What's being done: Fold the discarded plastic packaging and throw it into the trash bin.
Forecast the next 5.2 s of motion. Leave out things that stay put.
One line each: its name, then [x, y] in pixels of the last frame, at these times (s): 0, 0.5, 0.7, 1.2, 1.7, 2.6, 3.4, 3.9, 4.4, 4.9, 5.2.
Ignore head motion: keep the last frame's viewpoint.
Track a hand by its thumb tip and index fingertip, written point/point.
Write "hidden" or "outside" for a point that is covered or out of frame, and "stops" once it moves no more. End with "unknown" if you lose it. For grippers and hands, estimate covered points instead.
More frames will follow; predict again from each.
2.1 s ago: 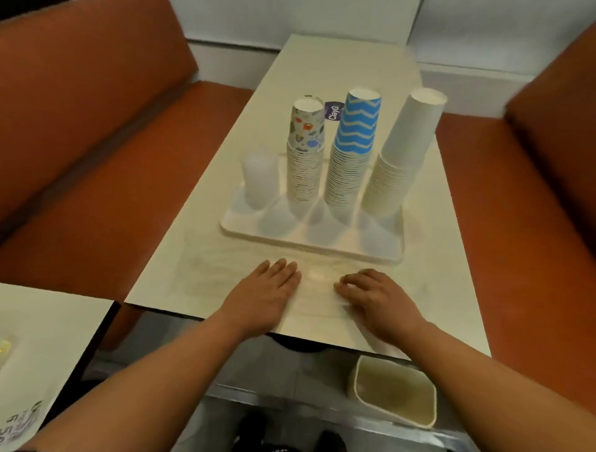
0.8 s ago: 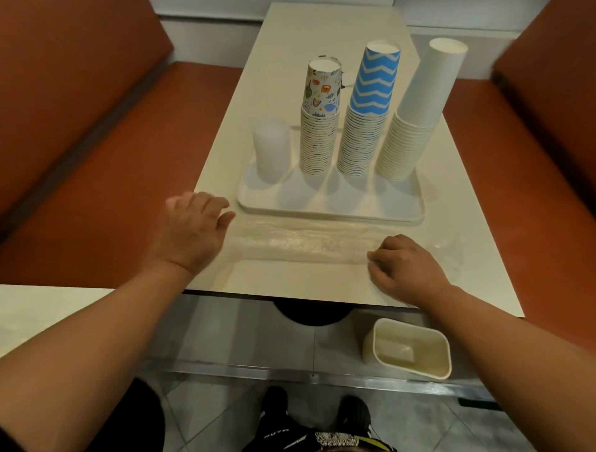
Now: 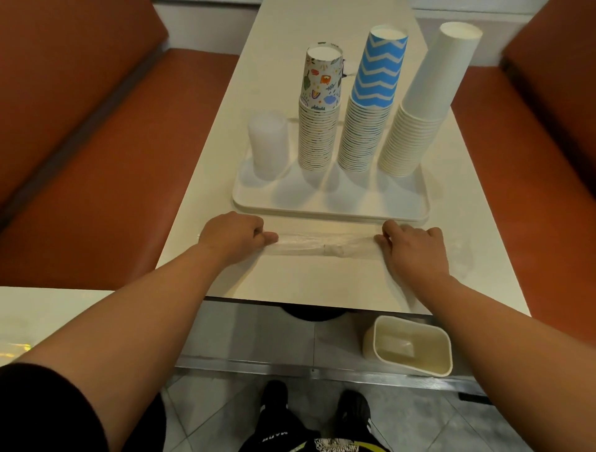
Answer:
long clear plastic sleeve: [321, 244] [314, 246] [313, 245] [364, 258] [422, 224] [374, 297] outside outside outside [530, 348] [464, 354]
left hand: [275, 229]/[250, 239] [243, 230]/[212, 241] [230, 204]/[202, 212] [354, 253]/[347, 249] [437, 203]/[421, 203] [408, 237]/[386, 222] outside outside outside [528, 364]/[525, 357] [457, 364]/[451, 357]
right hand: [385, 232]/[394, 235] [352, 251]/[346, 227] [353, 253]/[346, 229] [378, 265]/[369, 236] [447, 178]/[446, 163] [427, 170]/[401, 191] outside outside outside [531, 354]/[522, 340] [483, 368]/[475, 360]

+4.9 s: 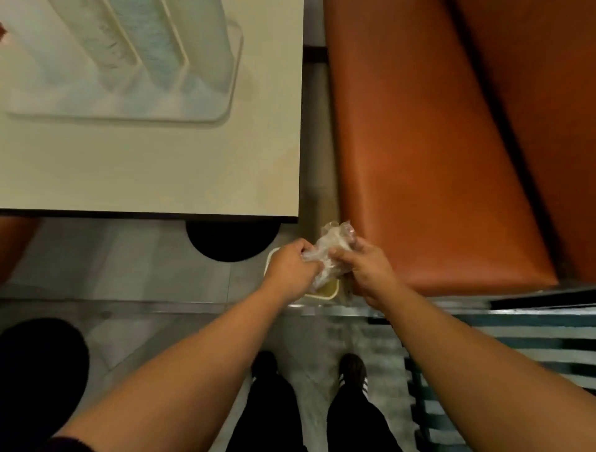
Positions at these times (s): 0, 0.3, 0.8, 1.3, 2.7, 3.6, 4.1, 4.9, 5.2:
long clear plastic sleeve: [329, 250] [312, 271] [304, 272] hidden hidden hidden hidden hidden hidden
clear plastic sleeve with purple print: hidden hidden hidden hidden outside outside outside outside [7, 168]
left hand: [321, 264]/[318, 257] [303, 280]/[299, 274] [296, 275]/[295, 271] [306, 276]/[302, 276] outside outside outside outside/[15, 194] [58, 162]/[64, 157]
right hand: [330, 255]/[329, 245] [322, 280]/[327, 276] [332, 283]/[341, 282] [336, 287]/[339, 284] outside outside outside [171, 161]/[159, 153] [172, 167]/[167, 160]

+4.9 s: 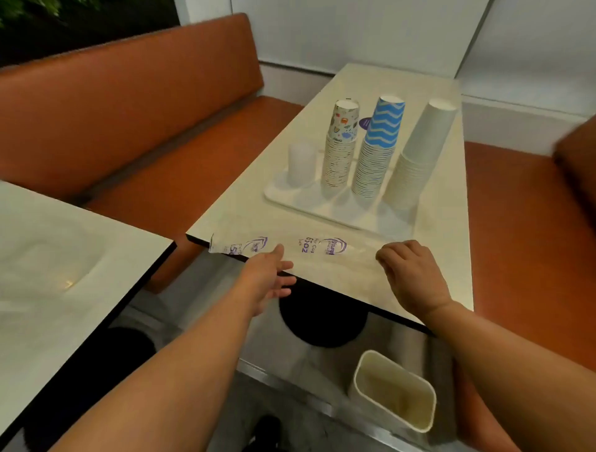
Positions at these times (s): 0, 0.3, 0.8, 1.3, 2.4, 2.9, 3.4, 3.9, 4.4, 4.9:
clear plastic sleeve with purple print: [298, 249] [327, 254] [312, 242] [309, 234] [316, 233] [315, 240] [322, 240] [318, 234] stops
left hand: [283, 247]/[288, 259] [327, 249]/[321, 244] [299, 247]/[306, 226] [282, 261]/[280, 249] [284, 237]/[263, 228] [284, 197]/[279, 197] [314, 249]/[311, 255] [292, 239]/[291, 235] [299, 229]/[295, 232] [301, 236]/[277, 235]
right hand: [385, 267]/[381, 260] [383, 271]/[376, 264] [347, 268]/[353, 245] [352, 272]/[355, 249] [392, 249]/[393, 256] [396, 249]/[399, 255] [353, 258]/[359, 257] [363, 266]/[362, 263] [374, 246]/[375, 251] [350, 255]/[349, 251]

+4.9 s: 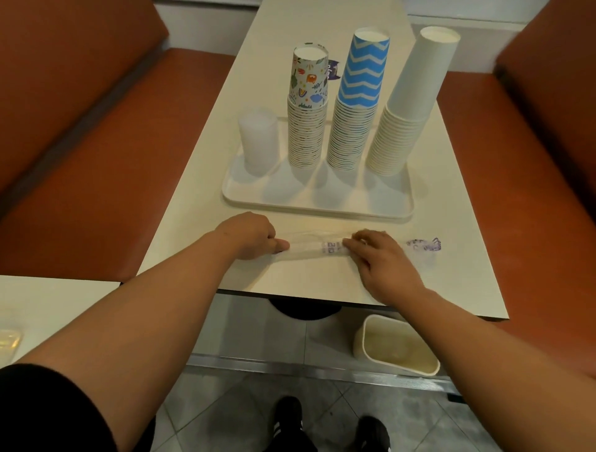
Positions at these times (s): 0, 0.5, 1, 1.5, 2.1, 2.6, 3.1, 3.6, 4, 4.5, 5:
clear plastic sleeve with purple print: [317, 245] [312, 247] [321, 253] [323, 249] [316, 251] [367, 267] [334, 257] [339, 239] outside outside outside
left hand: [287, 241]/[257, 249] [300, 214]/[293, 206] [290, 242]/[283, 249] [293, 234]/[274, 247] [270, 223]/[259, 217] [377, 245]/[363, 258] [397, 183]/[387, 207] [436, 199]/[434, 188] outside outside outside
right hand: [353, 252]/[347, 244] [354, 264]/[342, 239] [374, 245]/[375, 250] [359, 244]/[356, 229] [355, 249]/[360, 224] [394, 248]/[378, 233] [410, 188]/[412, 145] [440, 180]/[425, 158] outside outside outside

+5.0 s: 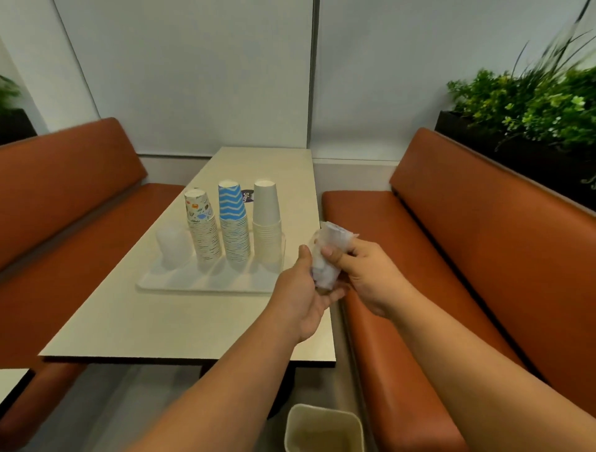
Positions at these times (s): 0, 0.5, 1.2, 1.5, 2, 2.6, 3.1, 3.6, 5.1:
clear plastic sleeve with purple print: [328, 256] [336, 268] [358, 409] [330, 420] [327, 440] [327, 438] hidden hidden hidden
left hand: [304, 245]/[329, 249] [331, 264]/[342, 258] [353, 419]/[360, 410] [329, 425]/[325, 425] [325, 442]/[315, 433] [327, 435]/[316, 429] [286, 415]/[280, 419] [7, 448]/outside outside
right hand: [322, 248]/[316, 251] [328, 279]/[344, 271] [368, 378]/[362, 391] [348, 421]/[346, 427] unknown

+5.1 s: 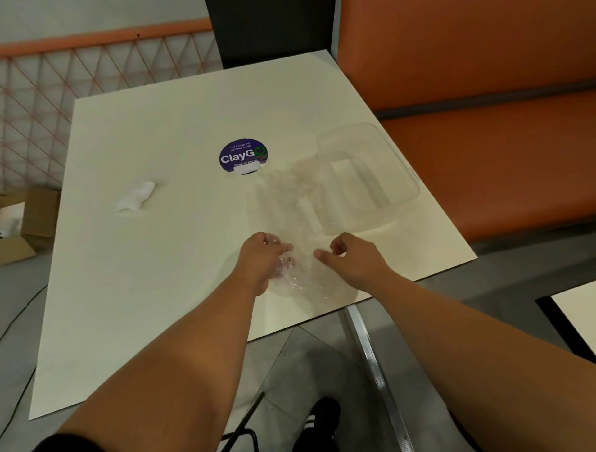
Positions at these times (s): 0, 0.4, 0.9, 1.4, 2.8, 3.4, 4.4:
crinkled clear plastic bag: [293, 238] [294, 236] [317, 216] outside outside outside outside
left hand: [285, 248]/[278, 242] [284, 255]/[277, 254] [295, 171]/[283, 193] outside outside outside outside
right hand: [316, 253]/[331, 250] [333, 247]/[331, 249] [370, 236]/[364, 232] outside outside outside outside

